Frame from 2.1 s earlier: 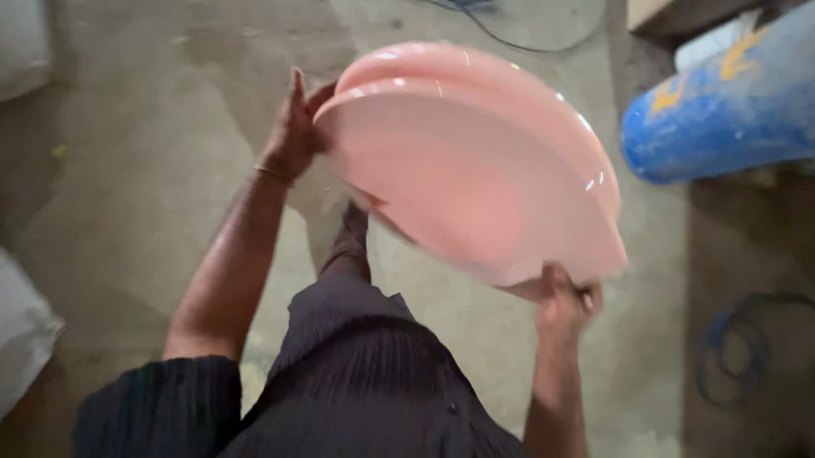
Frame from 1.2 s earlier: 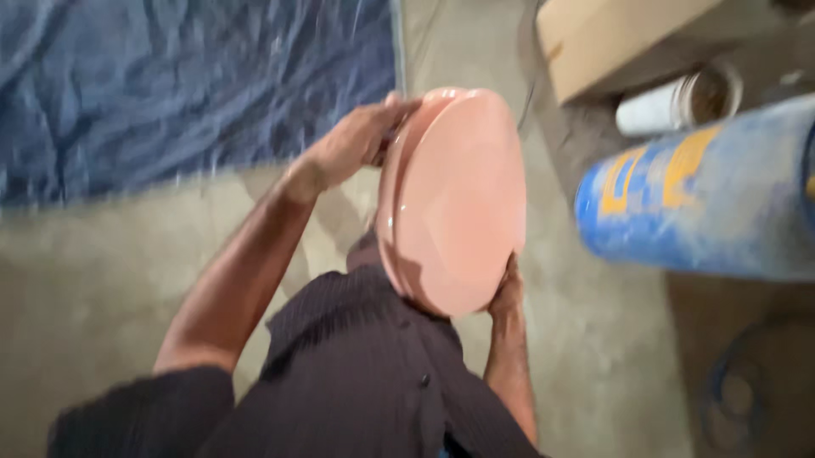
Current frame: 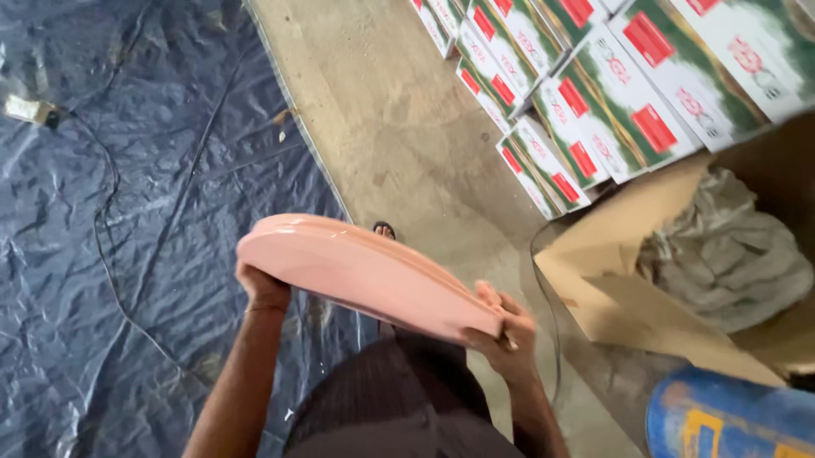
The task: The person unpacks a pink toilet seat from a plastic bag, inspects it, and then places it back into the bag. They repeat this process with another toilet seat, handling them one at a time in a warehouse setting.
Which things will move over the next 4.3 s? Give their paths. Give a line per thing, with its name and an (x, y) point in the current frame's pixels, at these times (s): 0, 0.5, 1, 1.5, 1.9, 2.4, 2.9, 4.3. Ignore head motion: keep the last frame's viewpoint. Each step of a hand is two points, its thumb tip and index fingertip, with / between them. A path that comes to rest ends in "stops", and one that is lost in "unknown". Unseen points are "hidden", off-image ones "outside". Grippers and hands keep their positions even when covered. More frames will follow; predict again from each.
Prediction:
pink toilet seat with lid: (369, 277) (274, 45) outside outside outside outside stops
left hand: (246, 239)/(267, 221) (207, 83)/(233, 75) outside outside outside outside outside outside
right hand: (456, 323)/(471, 305) outside outside outside outside outside outside outside

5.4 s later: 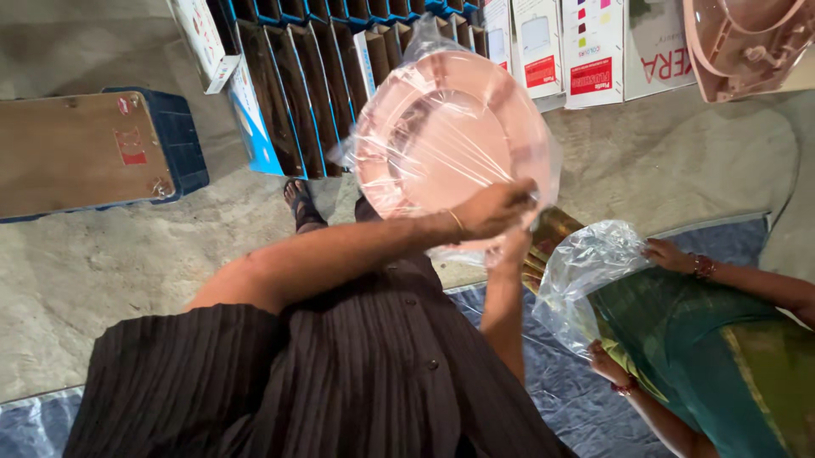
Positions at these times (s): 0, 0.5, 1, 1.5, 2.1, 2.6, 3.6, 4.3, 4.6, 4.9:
pink toilet seat in clear wrap: (450, 146) (456, 144) (433, 138) (442, 147) (431, 143) (457, 159) (411, 144) (369, 119) (392, 98) (393, 86)
left hand: (533, 208)/(533, 203) (394, 27)/(385, 9) (354, 22)/(368, 15) (327, 44)/(345, 38) (345, 33)/(351, 25) (344, 51)/(359, 59) (273, 43)/(286, 49) outside outside outside
right hand: (505, 213)/(511, 198) (508, 243)/(515, 227) (493, 221)/(500, 205) (525, 225)/(533, 209) (496, 230)/(502, 217) (535, 243)/(543, 230) (514, 230)/(514, 214) (490, 218)/(498, 197) (586, 257)/(581, 257) (564, 276)/(562, 264)

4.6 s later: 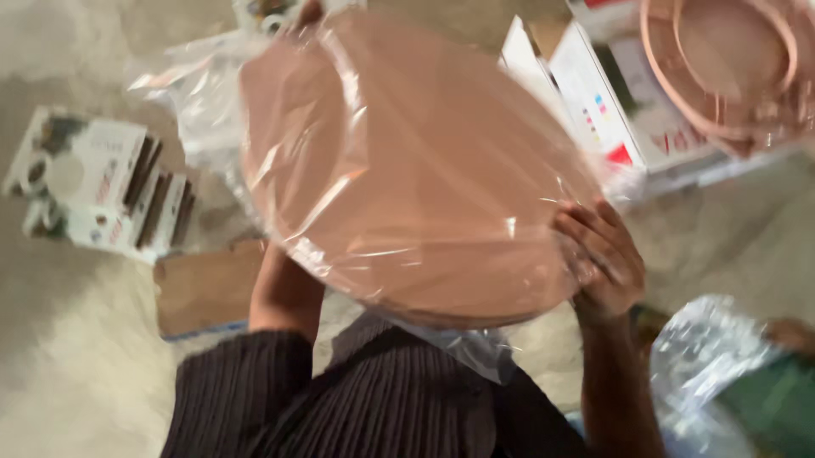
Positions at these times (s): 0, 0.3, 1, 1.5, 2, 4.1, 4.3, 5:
pink toilet seat in clear wrap: (420, 172) (410, 171) (402, 219) (422, 197) (460, 229) (743, 72) (703, 69) (703, 69)
left hand: (326, 119)/(346, 124) (353, 92)/(374, 100) (399, 150)/(412, 159) (403, 174)/(415, 185) (398, 199)/(407, 212) (391, 278)/(392, 275) (404, 285)/(403, 290) (393, 361)/(386, 368)
right hand: (568, 241)/(567, 244) (563, 266)/(560, 257) (498, 258)/(507, 256) (505, 222)/(527, 210) (580, 273)/(596, 258) (800, 163)/(768, 155) (651, 220)/(645, 221) (425, 254)/(420, 248)

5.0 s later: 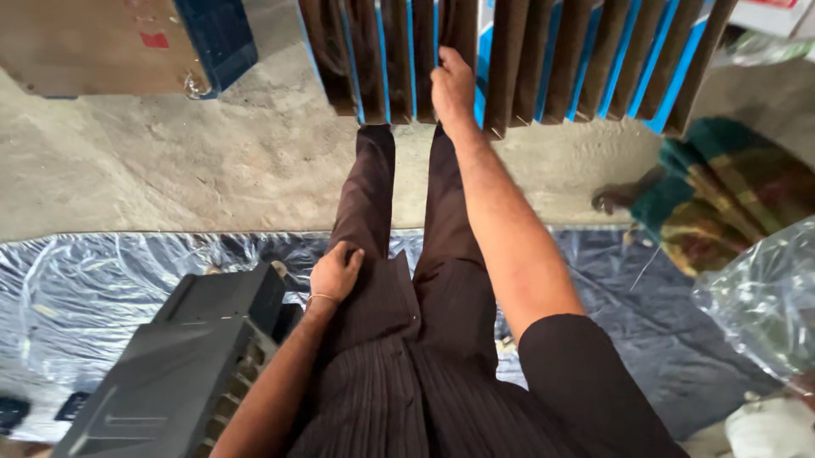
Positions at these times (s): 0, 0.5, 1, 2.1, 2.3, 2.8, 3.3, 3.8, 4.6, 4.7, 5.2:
pink toilet seat with lid: hidden hidden hidden (631, 186) (608, 198) (624, 274) (600, 301) (602, 298) (602, 321) (594, 328) (579, 348)
clear plastic bag: hidden hidden hidden (628, 151) (613, 171) (653, 245) (646, 281) (619, 300) (608, 328) (602, 330) (576, 332)
small pink hinge fittings: hidden hidden hidden hidden hidden hidden hidden (606, 386) (656, 406) (648, 409) (554, 382)
left hand: (360, 252)/(351, 252) (435, 107)/(418, 100) (438, 89)/(424, 91) (490, 68)/(497, 76) (504, 75)/(520, 81) (536, 219)/(568, 138) (448, 383)/(482, 267) (393, 230)/(404, 118) (419, 131)/(447, 62) (402, 135)/(437, 94) (358, 188)/(385, 120)
right hand: (440, 71)/(434, 53) (442, 61)/(445, 30) outside (708, 313)/(739, 271) (662, 317)/(680, 276) (694, 337)/(703, 294) (685, 330)/(674, 285) (697, 377)/(705, 344) outside/(807, 429) outside/(792, 424) outside/(752, 423)

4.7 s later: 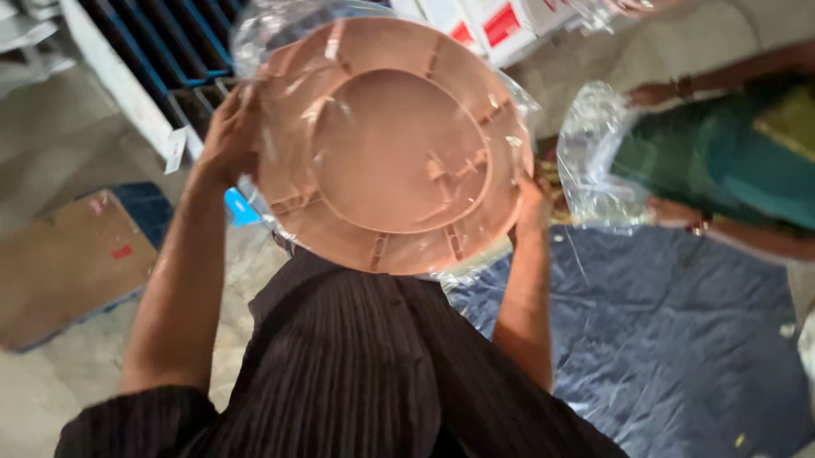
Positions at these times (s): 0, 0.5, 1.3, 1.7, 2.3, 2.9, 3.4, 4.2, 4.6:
pink toilet seat with lid: (392, 148) (378, 144) (400, 153) (471, 205) (460, 277) (505, 359) (520, 369) (529, 304) (546, 375)
clear plastic bag: (379, 131) (355, 125) (261, 98) outside (290, 61) (329, 204) stops
small pink hinge fittings: (453, 177) (395, 181) (392, 173) (474, 204) (458, 274) (478, 356) (496, 370) (610, 406) (621, 395)
left hand: (258, 94)/(268, 87) (245, 104)/(244, 79) outside outside (249, 41)/outside (467, 289)/(463, 278) (457, 321)/(464, 301) (415, 307)/(411, 308) outside
right hand: (521, 167)/(522, 151) (502, 173)/(502, 157) (492, 230)/(492, 204) (518, 295)/(521, 272) (494, 380)/(503, 357) (551, 427)/(553, 400) (494, 379)/(497, 365) (643, 405)/(624, 386) (649, 383)/(631, 347)

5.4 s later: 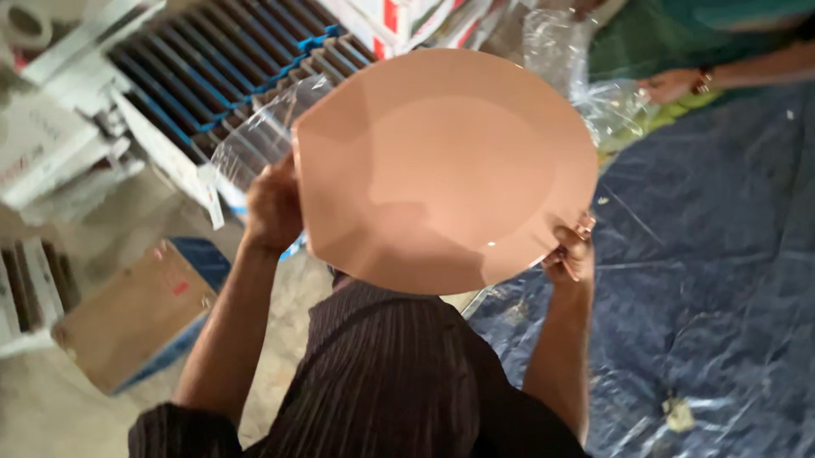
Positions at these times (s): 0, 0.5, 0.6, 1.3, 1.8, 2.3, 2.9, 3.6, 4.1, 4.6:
pink toilet seat with lid: (443, 172) (461, 178) (449, 164) (349, 79) (388, 124) (424, 144) (420, 153) (386, 128) (367, 107) (333, 118)
small pink hinge fittings: (573, 242) (581, 253) (569, 241) (469, 259) (462, 236) (445, 230) (446, 245) (439, 235) (420, 228) (453, 238)
left hand: (294, 181)/(313, 151) (343, 209)/(357, 198) (330, 200)/(345, 187) (261, 169)/(267, 157) (320, 185)/(322, 183) (357, 187)/(359, 189) (364, 193)/(365, 190) (356, 189)/(356, 187) (352, 176)/(352, 174) (332, 186)/(321, 191)
right hand: (554, 231)/(571, 223) (604, 226)/(574, 209) (580, 225)/(561, 212) (462, 250)/(462, 241) (443, 232)/(452, 223) (427, 221)/(439, 215) (428, 236)/(440, 234) (421, 227)/(419, 228) (410, 220)/(406, 224) (438, 232)/(441, 231)

